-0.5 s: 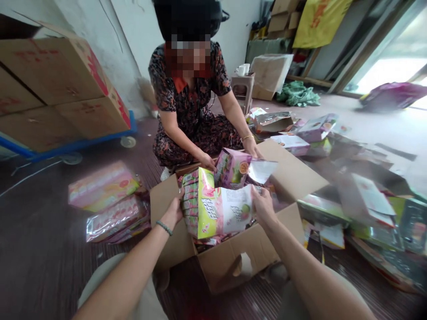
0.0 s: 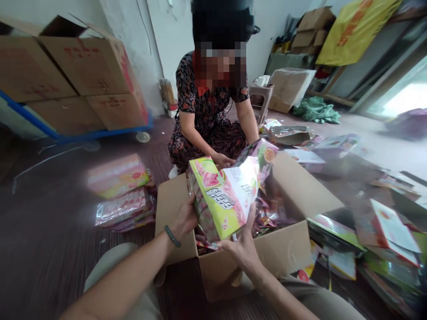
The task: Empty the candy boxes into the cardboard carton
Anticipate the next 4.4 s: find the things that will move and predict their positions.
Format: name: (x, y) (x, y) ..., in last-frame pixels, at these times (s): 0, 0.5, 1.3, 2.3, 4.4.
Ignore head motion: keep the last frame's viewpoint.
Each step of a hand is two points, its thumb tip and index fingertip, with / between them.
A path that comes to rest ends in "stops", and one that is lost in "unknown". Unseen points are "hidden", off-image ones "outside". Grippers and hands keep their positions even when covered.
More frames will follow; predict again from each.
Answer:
green and pink candy box: (215, 199) (218, 197) (238, 196) (238, 187) hidden
left hand: (195, 190)/(205, 188) (186, 179)/(195, 184) (203, 189)/(205, 183) (211, 203)/(207, 174) (141, 174)/(141, 177)
right hand: (215, 240)/(252, 204) (224, 218)/(251, 191) (253, 196)/(268, 178) (264, 189)/(259, 181) (238, 203)/(245, 201)

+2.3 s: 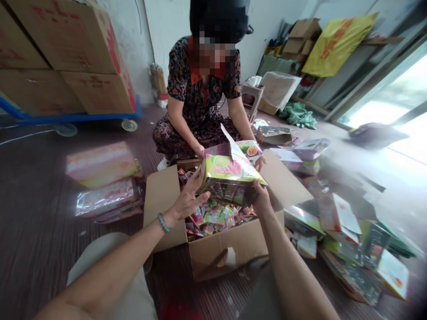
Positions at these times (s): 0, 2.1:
left hand: (206, 191)/(203, 164) (134, 161)/(134, 165)
right hand: (253, 180)/(249, 174) (229, 193)/(235, 192)

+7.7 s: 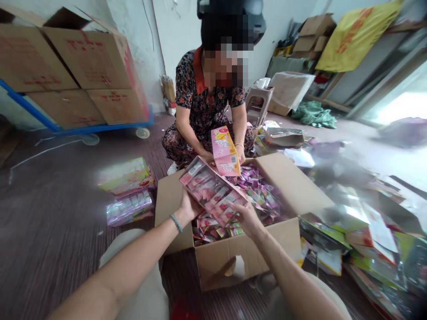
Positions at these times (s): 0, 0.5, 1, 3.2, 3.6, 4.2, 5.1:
red and pink candy box: (212, 191) (222, 190) (229, 182) outside outside hidden hidden
right hand: (229, 203)/(233, 191) (244, 196)/(243, 183) (262, 187)/(257, 173) (219, 212)/(222, 200) (221, 208)/(230, 199) (197, 209)/(200, 195) (199, 209)/(200, 198)

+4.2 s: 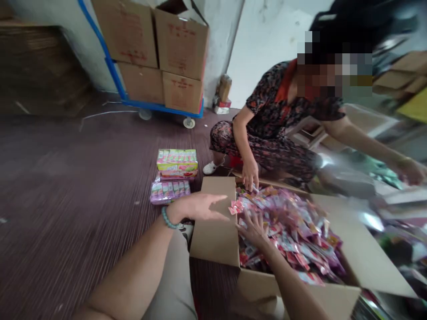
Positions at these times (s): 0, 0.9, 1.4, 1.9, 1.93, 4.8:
purple passion fruit candy box: (169, 191) (172, 195) (208, 186) (281, 215) (280, 217) (278, 227)
left hand: (228, 220)/(227, 197) (173, 198)/(168, 184) (204, 182)/(208, 182) (279, 212)/(276, 214) (279, 213)/(275, 214) unknown
right hand: (238, 223)/(242, 209) (234, 221)/(236, 210) (254, 199)/(240, 198) (307, 216)/(283, 205) (306, 217)/(282, 206) (301, 222)/(292, 224)

